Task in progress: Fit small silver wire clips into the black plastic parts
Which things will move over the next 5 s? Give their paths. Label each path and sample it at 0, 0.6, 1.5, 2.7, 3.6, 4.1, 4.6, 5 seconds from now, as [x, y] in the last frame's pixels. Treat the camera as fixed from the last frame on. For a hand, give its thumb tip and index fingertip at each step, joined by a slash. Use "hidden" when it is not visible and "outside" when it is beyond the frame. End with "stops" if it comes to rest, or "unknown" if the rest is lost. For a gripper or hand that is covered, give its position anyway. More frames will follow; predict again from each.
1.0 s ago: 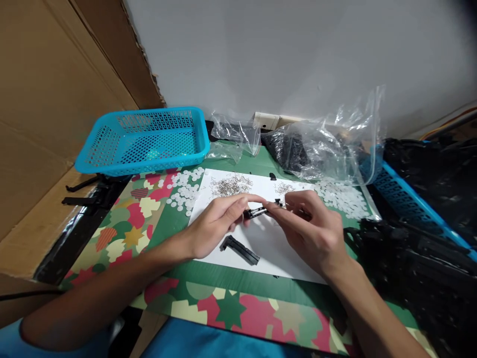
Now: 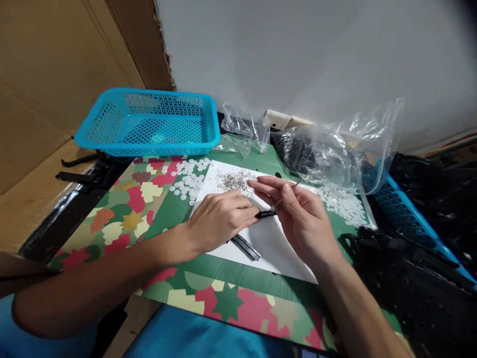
black L-shaped plastic part: [265, 214] [262, 215] [258, 215] [240, 168] [260, 203] stops
thin metal pick tool: [286, 194] [275, 198] [279, 204] hidden hidden hidden hidden hidden
left hand: [257, 216]/[257, 213] [257, 215]/[254, 217] [256, 217]/[253, 222] [240, 174]/[235, 169] [257, 220]/[254, 216] stops
right hand: [284, 184]/[263, 178] [264, 194]/[249, 187] [271, 199]/[252, 191] [255, 203]/[251, 207] [269, 194]/[271, 200] stops

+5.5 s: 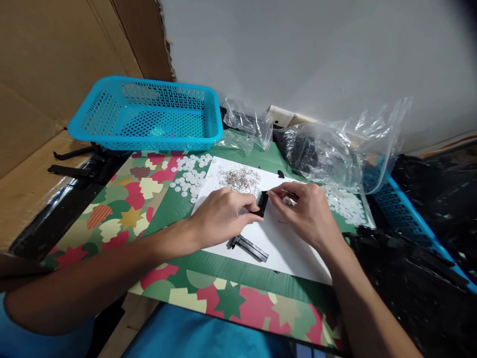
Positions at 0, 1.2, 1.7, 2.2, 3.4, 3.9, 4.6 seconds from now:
black L-shaped plastic part: [262, 204] [266, 207] [268, 201] [312, 226] hidden hidden hidden
black L-shaped plastic part: [249, 249] [249, 249] [249, 249] [249, 249] [264, 199] [260, 191] [253, 198]
thin metal pick tool: hidden [289, 189] hidden hidden hidden hidden [273, 241]
left hand: [259, 217]/[255, 217] [256, 217]/[251, 217] [262, 210]/[258, 205] [274, 254]/[277, 224] [272, 194]/[270, 198] [273, 203]/[267, 185] [272, 212]/[272, 198]
right hand: [272, 193]/[271, 198] [283, 181]/[266, 183] [292, 185]/[276, 181] [314, 233]/[315, 236] [286, 215]/[282, 220] [279, 205]/[276, 204] [278, 229]/[264, 226]

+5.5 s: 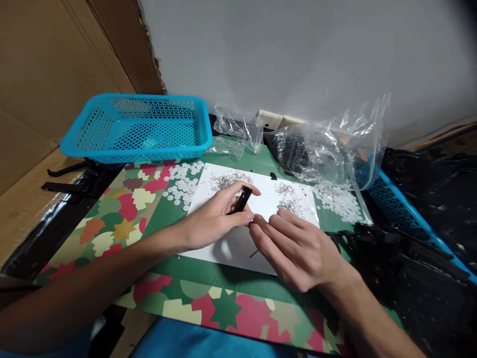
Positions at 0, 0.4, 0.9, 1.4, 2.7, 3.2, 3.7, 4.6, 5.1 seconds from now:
black L-shaped plastic part: [242, 200] [239, 202] [239, 200] [242, 211] [238, 188] [271, 209] [273, 215] [273, 213] [266, 199]
thin metal pick tool: [256, 251] [252, 250] [256, 245] [269, 246] hidden [305, 281] [294, 293] [282, 282] [275, 265]
left hand: [257, 215]/[259, 198] [255, 213]/[256, 199] [256, 209]/[257, 204] [259, 220]/[255, 220] [254, 209]/[255, 180] [255, 228]/[271, 233] [255, 228]/[267, 238] [251, 226]/[258, 240] [254, 217]/[265, 225]
right hand: [262, 238]/[250, 231] [256, 237]/[248, 230] [259, 229]/[250, 230] [269, 222]/[260, 221] [272, 211]/[271, 221] [277, 235]/[270, 229] [282, 249]/[271, 244] [275, 248]/[268, 255] [271, 230]/[265, 224]

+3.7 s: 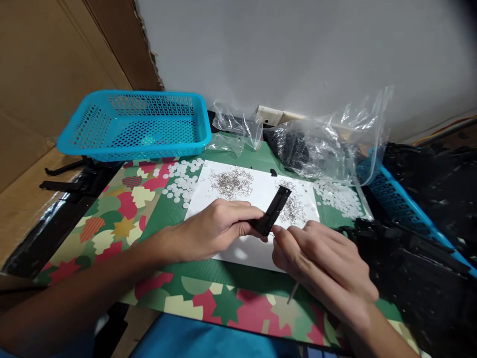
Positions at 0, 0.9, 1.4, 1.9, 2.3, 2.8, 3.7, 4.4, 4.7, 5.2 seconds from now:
black L-shaped plastic part: [274, 211] [274, 209] [267, 195] [264, 193] [265, 192] [262, 211] [259, 214] [256, 219] [257, 217] [281, 246]
thin metal pick tool: [294, 288] [282, 277] [275, 261] [281, 267] [283, 264] [295, 233] [284, 197] hidden hidden hidden
left hand: [256, 225]/[268, 234] [251, 222]/[258, 236] [254, 213]/[265, 222] [258, 211]/[264, 225] [259, 211]/[263, 225] [255, 218]/[269, 210] [253, 221]/[250, 226] [250, 218]/[248, 229] [249, 218]/[245, 228] [270, 257]/[264, 255]
right hand: [282, 245]/[272, 240] [275, 244]/[268, 251] [272, 227]/[265, 220] [274, 227]/[272, 210] [275, 223]/[275, 203] [285, 210]/[269, 202] [273, 202]/[276, 198] [258, 208]/[261, 214] [258, 211]/[263, 217] [257, 186]/[257, 191]

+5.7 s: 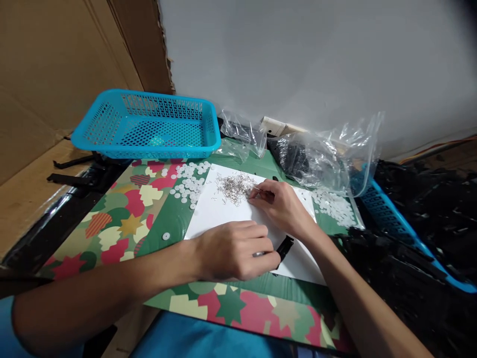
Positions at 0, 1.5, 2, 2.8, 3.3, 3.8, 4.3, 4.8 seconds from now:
black L-shaped plastic part: [283, 250] [261, 214] stops
thin metal pick tool: hidden hidden [274, 199] hidden hidden [281, 185] [280, 190] [278, 190]
left hand: [274, 259]/[265, 259] [263, 230]/[261, 224] [261, 232]/[260, 228] [258, 228]/[253, 233] [259, 228]/[256, 229] [256, 226]/[252, 230] [258, 226]/[253, 228] [258, 226]/[255, 227]
right hand: [252, 198]/[252, 201] [272, 202]/[268, 202] [276, 204]/[268, 189] [282, 212]/[258, 198] [278, 194]/[268, 192] [279, 183]/[272, 186] [278, 182]/[273, 190] [274, 188]/[269, 196]

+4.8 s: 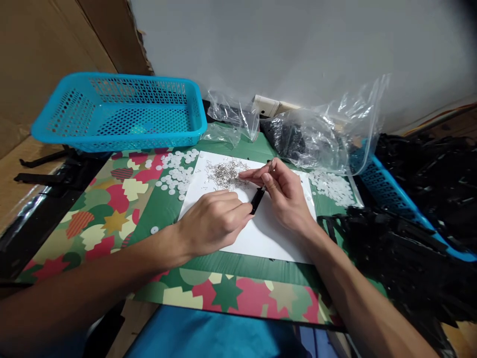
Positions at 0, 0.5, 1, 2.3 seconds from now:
left hand: [251, 213]/[248, 214] [250, 214]/[249, 214] [253, 204]/[256, 194] [227, 174]/[233, 177]
right hand: [265, 170]/[261, 180] [262, 173]/[262, 183] [292, 170]/[274, 174] [335, 263]/[336, 270]

